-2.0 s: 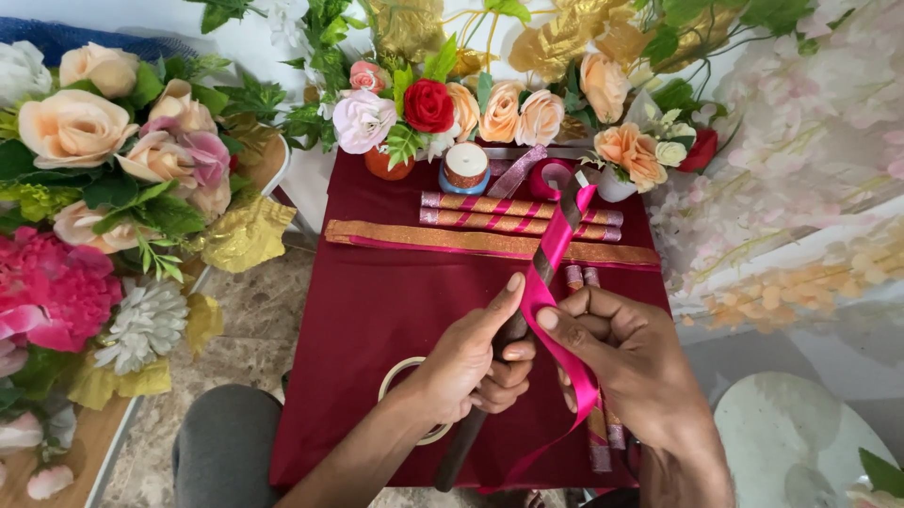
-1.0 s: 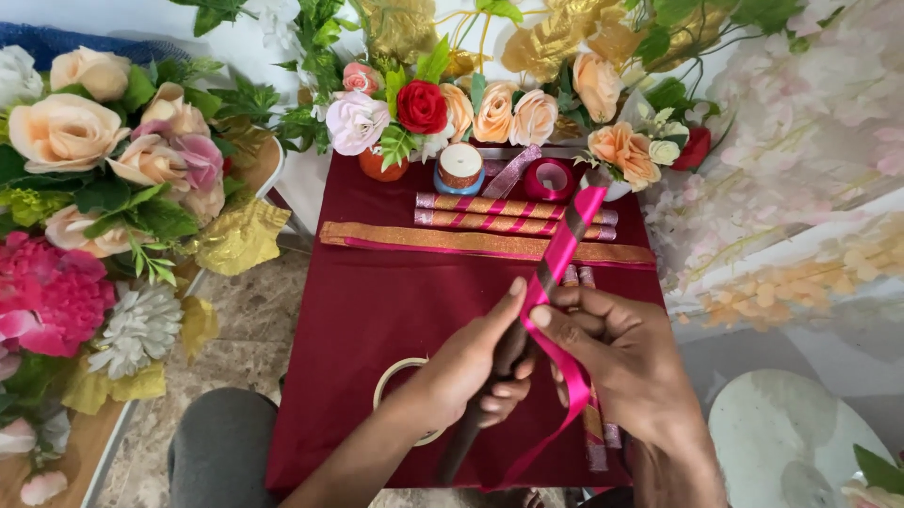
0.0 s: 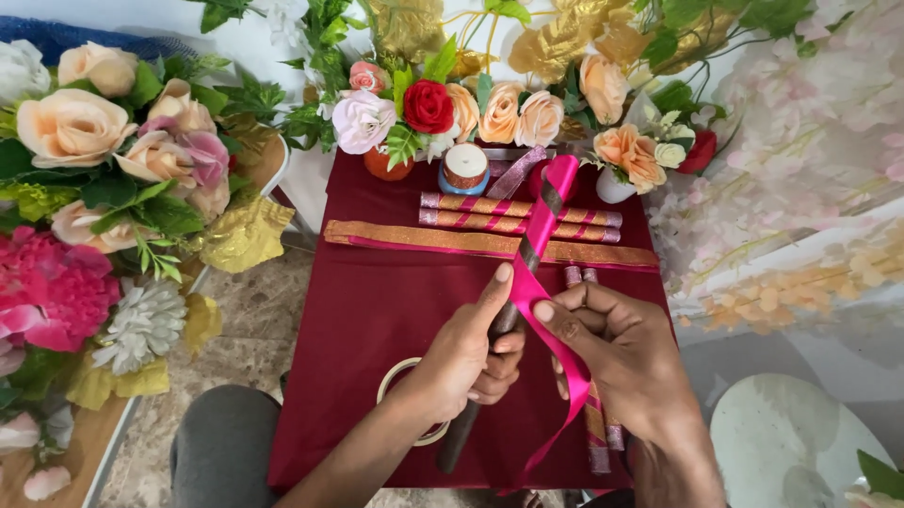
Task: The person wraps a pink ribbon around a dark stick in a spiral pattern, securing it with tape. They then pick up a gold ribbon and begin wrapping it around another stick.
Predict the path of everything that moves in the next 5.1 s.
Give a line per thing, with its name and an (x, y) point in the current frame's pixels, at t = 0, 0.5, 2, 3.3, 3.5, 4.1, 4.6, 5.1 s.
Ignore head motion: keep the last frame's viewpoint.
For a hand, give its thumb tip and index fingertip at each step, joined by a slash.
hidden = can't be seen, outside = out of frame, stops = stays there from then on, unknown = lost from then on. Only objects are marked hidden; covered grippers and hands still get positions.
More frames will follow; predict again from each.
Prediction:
dark wooden stick: (507, 313) (510, 318) (534, 303) (520, 299) (523, 297) (525, 299) stops
left hand: (503, 263)/(491, 343) (508, 267)/(496, 351) (523, 278)/(522, 365) (514, 272)/(503, 345) (513, 272)/(502, 346) (517, 273)/(499, 349) stops

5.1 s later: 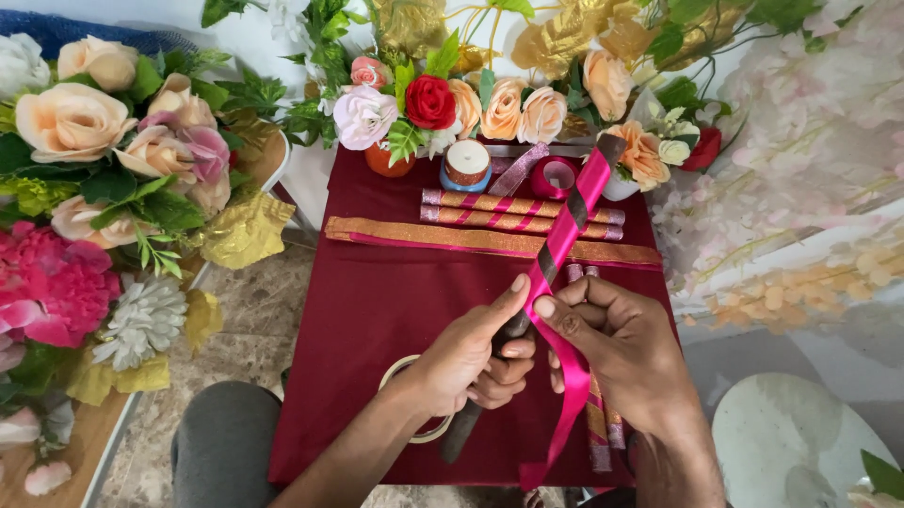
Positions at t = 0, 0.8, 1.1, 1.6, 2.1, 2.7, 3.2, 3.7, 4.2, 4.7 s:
dark wooden stick: (531, 299) (547, 289) (530, 283) (524, 282) (526, 283) (532, 296) (552, 278) (546, 278) (526, 265) (531, 266)
pink satin ribbon: (540, 291) (553, 280) (539, 282) (531, 282) (532, 285) (532, 296) (551, 282) (547, 281) (529, 276) (529, 278)
left hand: (522, 275)/(503, 349) (536, 285)/(507, 356) (520, 275)/(502, 346) (512, 263)/(492, 338) (514, 265)/(497, 341) (516, 278)/(492, 356) (534, 282)/(517, 357) (529, 281)/(513, 354) (507, 263)/(497, 336) (508, 263)/(497, 341)
right hand: (541, 308)/(548, 319) (549, 304)/(540, 293) (543, 308)/(533, 302) (541, 303)/(535, 315) (540, 305)/(540, 320) (535, 318)/(521, 303) (550, 303)/(542, 297) (547, 303)/(541, 289) (543, 299)/(538, 310) (540, 304)/(534, 314)

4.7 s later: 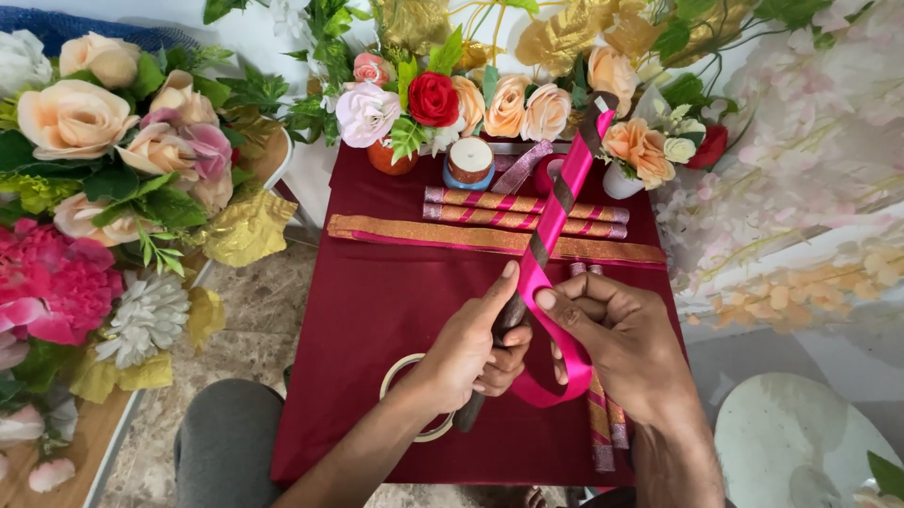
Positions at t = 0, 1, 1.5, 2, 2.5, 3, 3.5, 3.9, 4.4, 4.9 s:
dark wooden stick: (534, 264) (542, 274) (549, 263) (526, 245) (529, 250) (539, 257) (544, 260) (559, 247) (545, 233) (545, 232)
pink satin ribbon: (533, 277) (536, 287) (545, 274) (523, 272) (524, 275) (526, 287) (530, 286) (547, 267) (535, 264) (544, 234)
left hand: (511, 261)/(499, 339) (519, 274)/(507, 361) (530, 277)/(508, 347) (503, 256)/(489, 330) (505, 260)/(496, 335) (509, 270)/(490, 348) (514, 270)/(504, 359) (531, 276)/(505, 344) (517, 266)/(502, 340) (513, 260)/(494, 335)
right hand: (543, 302)/(537, 313) (539, 312)/(525, 302) (544, 297)/(536, 285) (538, 300)/(530, 312) (538, 302)/(535, 318) (534, 315)/(534, 322) (536, 315)/(520, 306) (547, 291)/(541, 281) (539, 296)/(532, 293) (540, 299)/(537, 310)

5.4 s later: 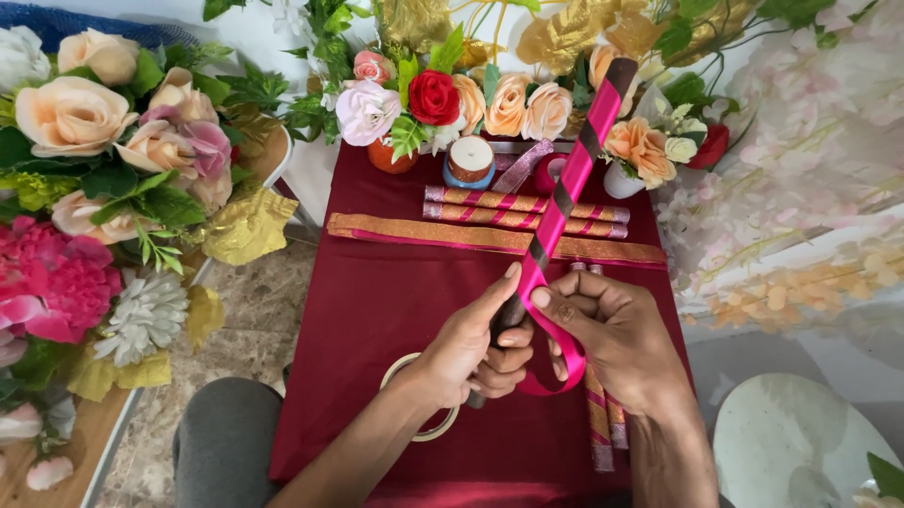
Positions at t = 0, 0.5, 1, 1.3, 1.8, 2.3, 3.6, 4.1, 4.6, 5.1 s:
dark wooden stick: (547, 234) (554, 242) (565, 232) (561, 232) (547, 221) (554, 225) (558, 211) (550, 202) (568, 211) (589, 197)
pink satin ribbon: (548, 233) (554, 240) (564, 236) (559, 237) (546, 226) (552, 232) (551, 226) (540, 223) (557, 234) (569, 233)
left hand: (514, 264)/(499, 341) (517, 272)/(502, 352) (532, 276)/(527, 349) (526, 280)/(519, 351) (506, 262)/(511, 336) (512, 261)/(508, 339) (514, 265)/(512, 342) (504, 252)/(500, 332) (513, 270)/(492, 349) (524, 269)/(519, 352)
right hand: (538, 300)/(536, 311) (537, 309)/(521, 300) (535, 299)/(526, 292) (533, 296)/(527, 290) (537, 298)/(532, 305) (538, 299)/(536, 303) (536, 291)/(532, 289) (535, 293)/(530, 299) (536, 309)/(528, 299) (546, 300)/(538, 290)

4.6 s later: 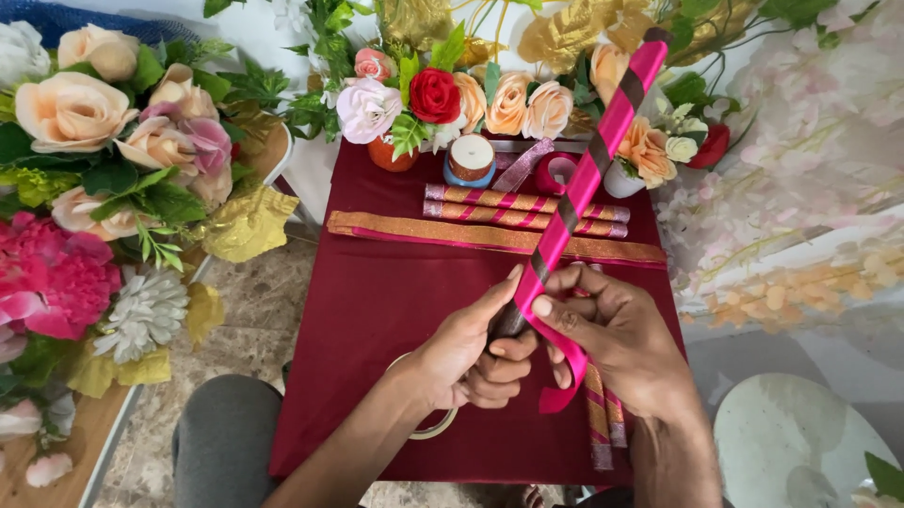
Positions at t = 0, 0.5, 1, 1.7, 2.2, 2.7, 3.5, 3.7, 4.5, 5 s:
dark wooden stick: (569, 210) (591, 196) (577, 208) (553, 192) (567, 194) (574, 199) (571, 202) (549, 188) (567, 187) (574, 183)
pink satin ribbon: (558, 233) (571, 232) (564, 233) (542, 220) (553, 228) (558, 234) (557, 234) (538, 219) (566, 192) (572, 188)
left hand: (514, 269)/(493, 348) (525, 268)/(519, 351) (529, 281)/(518, 354) (510, 255)/(503, 331) (508, 255)/(505, 338) (518, 260)/(511, 347) (525, 276)/(527, 351) (509, 265)/(513, 338) (506, 255)/(503, 338) (513, 257)/(521, 349)
right hand: (537, 308)/(529, 298) (547, 299)/(539, 289) (542, 289)/(537, 285) (538, 293)/(531, 298) (539, 299)/(536, 305) (538, 301)/(529, 294) (541, 290)/(536, 279) (533, 294)/(529, 290) (537, 297)/(535, 300) (539, 301)/(530, 293)

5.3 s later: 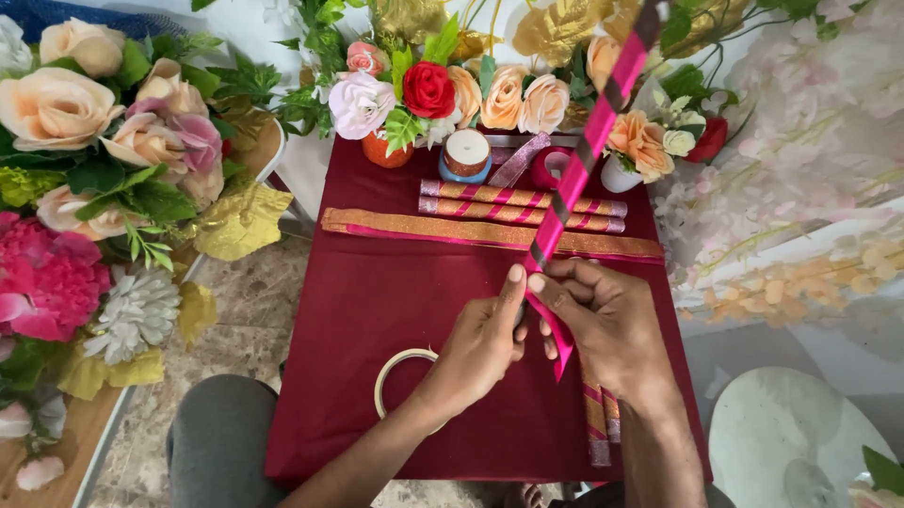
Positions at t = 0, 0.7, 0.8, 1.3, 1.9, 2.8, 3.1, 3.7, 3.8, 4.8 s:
dark wooden stick: (578, 171) (552, 164) (555, 164) (568, 161) (569, 162) (396, 186) (373, 189) (395, 209) (398, 214) (382, 232)
pink satin ribbon: (572, 183) (549, 173) (552, 173) (563, 177) (560, 198) (411, 203) (395, 204) (422, 225) (425, 228) (412, 243)
left hand: (521, 271)/(524, 341) (502, 256)/(493, 332) (505, 255)/(492, 332) (507, 254)/(503, 333) (526, 283)/(544, 300) (490, 275)/(487, 261) (474, 254)/(470, 247) (501, 269)/(495, 262) (505, 269)/(500, 262) (481, 246)/(479, 262)
right hand: (532, 284)/(526, 276) (528, 291)/(523, 296) (530, 291)/(525, 296) (532, 293)/(529, 292) (541, 317)/(527, 312) (582, 284)/(546, 294) (576, 284)/(547, 255) (521, 264)/(529, 268) (531, 266)/(537, 271) (534, 268)/(533, 262)

